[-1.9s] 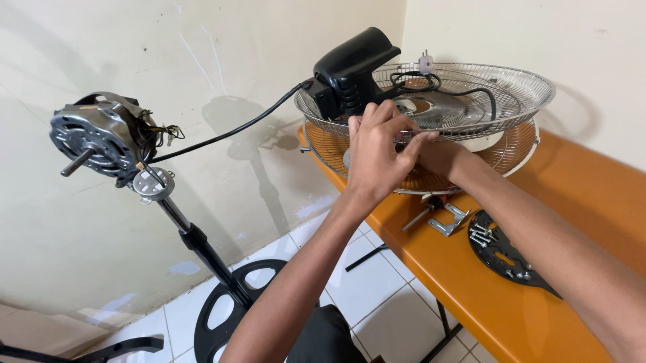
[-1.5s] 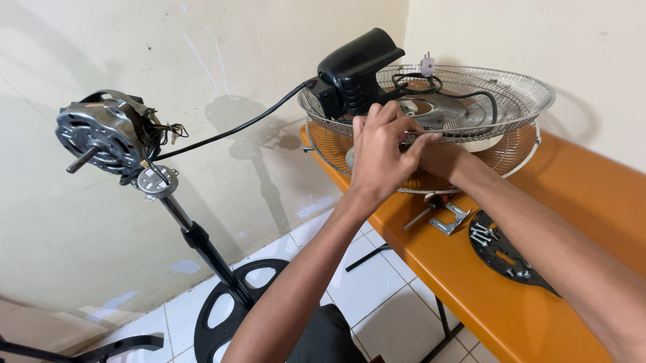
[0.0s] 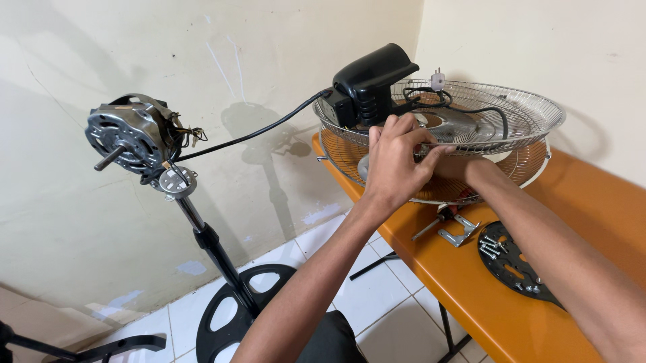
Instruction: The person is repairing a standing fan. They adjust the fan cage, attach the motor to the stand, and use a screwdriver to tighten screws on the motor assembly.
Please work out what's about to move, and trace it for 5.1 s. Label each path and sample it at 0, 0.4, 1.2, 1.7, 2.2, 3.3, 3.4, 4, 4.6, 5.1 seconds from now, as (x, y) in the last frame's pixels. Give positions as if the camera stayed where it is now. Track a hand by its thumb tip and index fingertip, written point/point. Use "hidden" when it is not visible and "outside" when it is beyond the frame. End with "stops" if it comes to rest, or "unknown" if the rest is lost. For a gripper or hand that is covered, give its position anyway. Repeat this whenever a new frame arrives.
silver wire rear fan guard with black housing and cord: (440, 118) (438, 118) (437, 116) (437, 117) (438, 117) (437, 118) (436, 118) (437, 117) (435, 119) (427, 119)
right hand: (427, 166)/(426, 159) (426, 162)/(426, 160) (429, 184)/(427, 181) (432, 182)/(429, 175) (432, 179)/(428, 175) (432, 181)/(426, 178) (431, 180)/(426, 177) (420, 162)/(421, 160) (421, 169)/(426, 181) (472, 195)/(473, 195)

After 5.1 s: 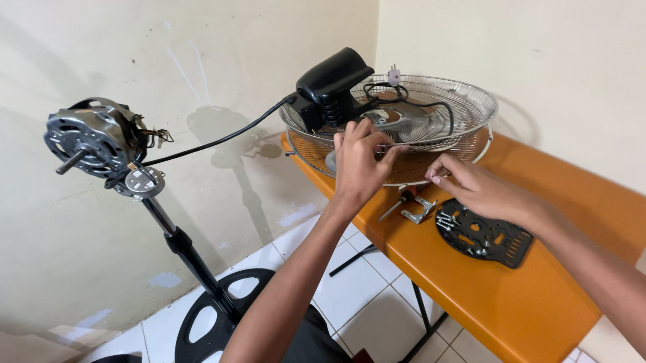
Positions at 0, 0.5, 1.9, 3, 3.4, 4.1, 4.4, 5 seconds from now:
white-rimmed wire front fan guard: (390, 151) (390, 151) (390, 151) (398, 131) (397, 128) (395, 134) (394, 137) (391, 136)
left hand: (404, 149)/(390, 146) (407, 159)/(393, 155) (399, 158)/(387, 153) (389, 195)/(390, 188) (398, 185)/(395, 175) (400, 196)/(396, 183) (398, 201)/(390, 198) (379, 169)/(376, 162)
right hand: (436, 180)/(438, 181) (479, 225)/(482, 221) (435, 170)/(440, 142) (432, 171)/(435, 163) (432, 168)/(434, 161) (434, 181)/(434, 170) (434, 181)/(436, 166) (490, 123)/(502, 115)

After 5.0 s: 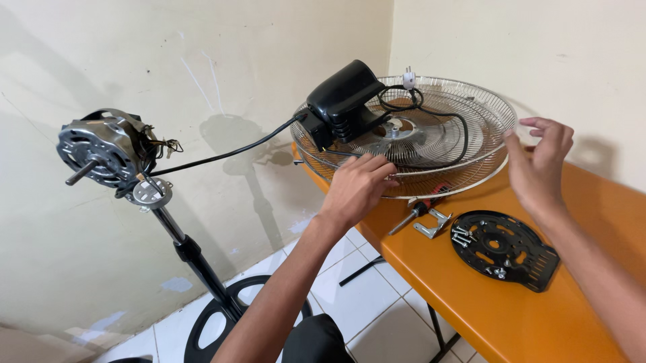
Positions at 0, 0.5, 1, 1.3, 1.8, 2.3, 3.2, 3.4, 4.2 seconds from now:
silver wire rear fan guard with black housing and cord: (405, 126) (402, 122) (398, 113) (397, 114) (400, 114) (395, 113) (402, 114) stops
left hand: (390, 184)/(387, 176) (394, 177)/(391, 175) (394, 167)/(389, 165) (398, 164)/(391, 160) (403, 157)/(398, 150) (401, 155)/(399, 148) (405, 159)/(399, 152) (404, 159)/(399, 152) (402, 169)/(404, 159)
right hand: (511, 138)/(524, 129) (500, 129)/(491, 129) (497, 112)/(487, 108) (513, 113)/(491, 121) (430, 184)/(415, 174) (409, 175)/(406, 176) (410, 189)/(411, 184) (413, 194)/(418, 188) (456, 182)/(449, 173)

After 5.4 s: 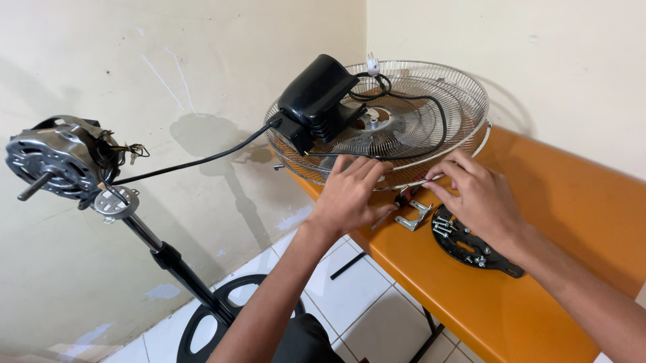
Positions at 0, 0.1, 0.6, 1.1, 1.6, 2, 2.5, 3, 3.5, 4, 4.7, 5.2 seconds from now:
white-rimmed wire front fan guard: (382, 143) (381, 143) (384, 136) (381, 133) (381, 134) (380, 142) (379, 142) (381, 145) (381, 156) stops
small silver screw: hidden hidden hidden hidden (388, 206) (464, 228) (464, 230) hidden hidden hidden hidden hidden
left hand: (389, 209)/(387, 169) (385, 195)/(388, 168) (390, 176)/(392, 152) (391, 175)/(391, 147) (389, 173)/(392, 148) (397, 185)/(398, 168) (393, 188)/(396, 173) (396, 179)/(395, 173) (396, 158)/(390, 156) (398, 147)/(394, 142) (405, 143)/(396, 140) (404, 143)/(396, 141)
right hand: (429, 189)/(435, 180) (427, 192)/(436, 183) (406, 201)/(400, 191) (389, 191)/(392, 187) (388, 209)/(387, 204) (464, 227)/(461, 220) (468, 237)/(467, 227) (459, 195)/(459, 180) (438, 194)/(429, 186) (403, 175)/(396, 174) (398, 179)/(405, 180) (401, 180)/(408, 178)

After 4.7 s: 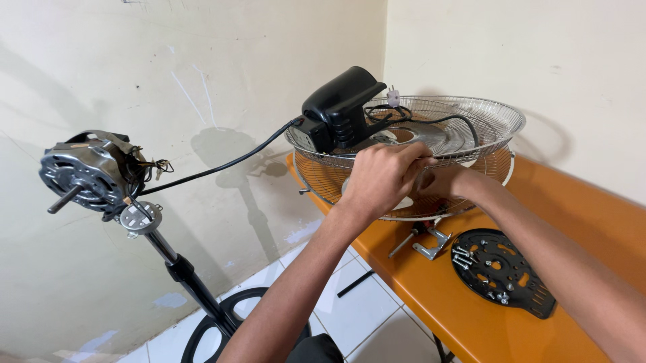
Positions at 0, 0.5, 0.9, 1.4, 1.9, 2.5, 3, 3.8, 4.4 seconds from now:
metal fan motor: (92, 172) (92, 172) (92, 172) (92, 172) (92, 172) (92, 172) (92, 172) (141, 172) (142, 168)
small silver screw: hidden hidden (437, 213) (491, 277) hidden hidden hidden hidden hidden
left hand: (431, 161)/(421, 158) (430, 162)/(421, 159) (425, 167)/(423, 163) (430, 179)/(428, 175) (426, 207)/(422, 202) (350, 213)/(352, 189) (158, 174)/(161, 160) (121, 128)/(145, 137) (112, 134)/(136, 136)
right hand: (417, 195)/(423, 196) (419, 196)/(427, 195) (455, 214)/(449, 208) (499, 285)/(494, 274) (496, 240)/(494, 222) (372, 208)/(361, 184) (192, 182)/(168, 153) (153, 123)/(141, 131) (166, 114)/(151, 128)

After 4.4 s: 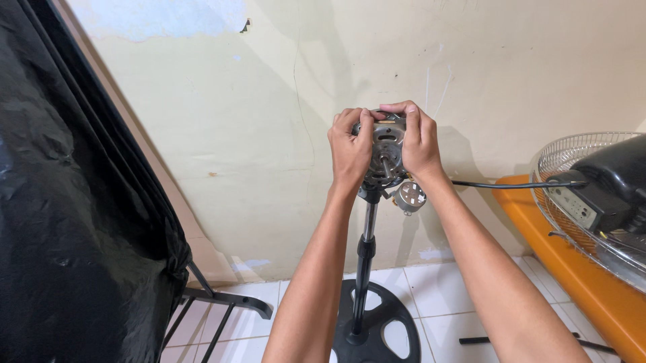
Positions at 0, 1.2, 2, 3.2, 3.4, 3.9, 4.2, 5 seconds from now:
left hand: (368, 109)/(379, 116) (358, 108)/(366, 112) (337, 116)/(363, 121) (339, 124)/(358, 125) (337, 125)/(356, 125) (338, 127)/(354, 125) (336, 126)/(353, 123) (357, 151)/(340, 128)
right hand: (412, 104)/(384, 111) (402, 97)/(382, 107) (402, 102)/(388, 110) (429, 98)/(389, 108) (423, 104)/(388, 111) (415, 104)/(387, 107) (409, 105)/(384, 108) (438, 161)/(429, 146)

